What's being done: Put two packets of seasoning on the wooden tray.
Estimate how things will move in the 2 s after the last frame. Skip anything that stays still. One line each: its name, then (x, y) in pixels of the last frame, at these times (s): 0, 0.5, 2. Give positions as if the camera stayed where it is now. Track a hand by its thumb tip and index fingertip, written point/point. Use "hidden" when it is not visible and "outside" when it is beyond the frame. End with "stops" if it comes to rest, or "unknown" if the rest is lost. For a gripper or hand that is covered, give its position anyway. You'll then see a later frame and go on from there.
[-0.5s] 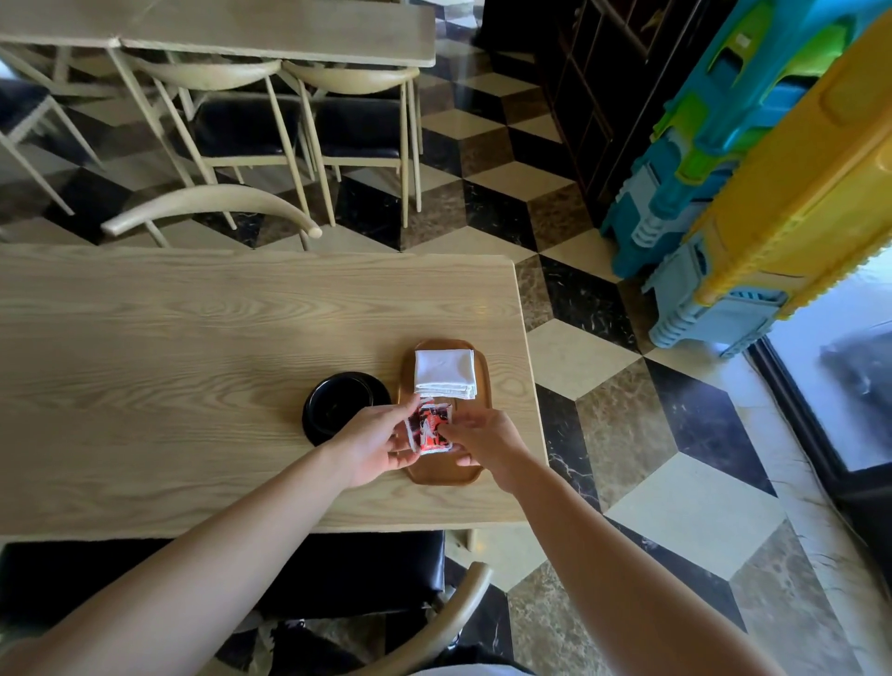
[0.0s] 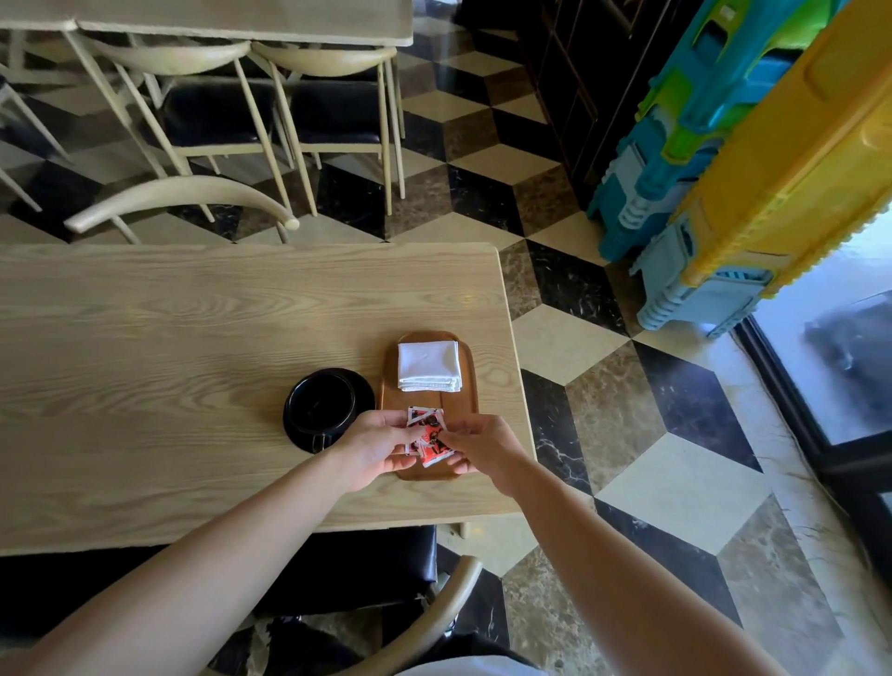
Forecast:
red and black seasoning packet: (431, 443) (434, 444) (411, 423)
red and black seasoning packet: (425, 425) (429, 416) (451, 424)
left hand: (427, 436)/(430, 426) (442, 443)/(439, 427) (410, 421)/(401, 408)
right hand: (438, 437)/(439, 434) (436, 405)/(452, 398) (456, 417)/(457, 414)

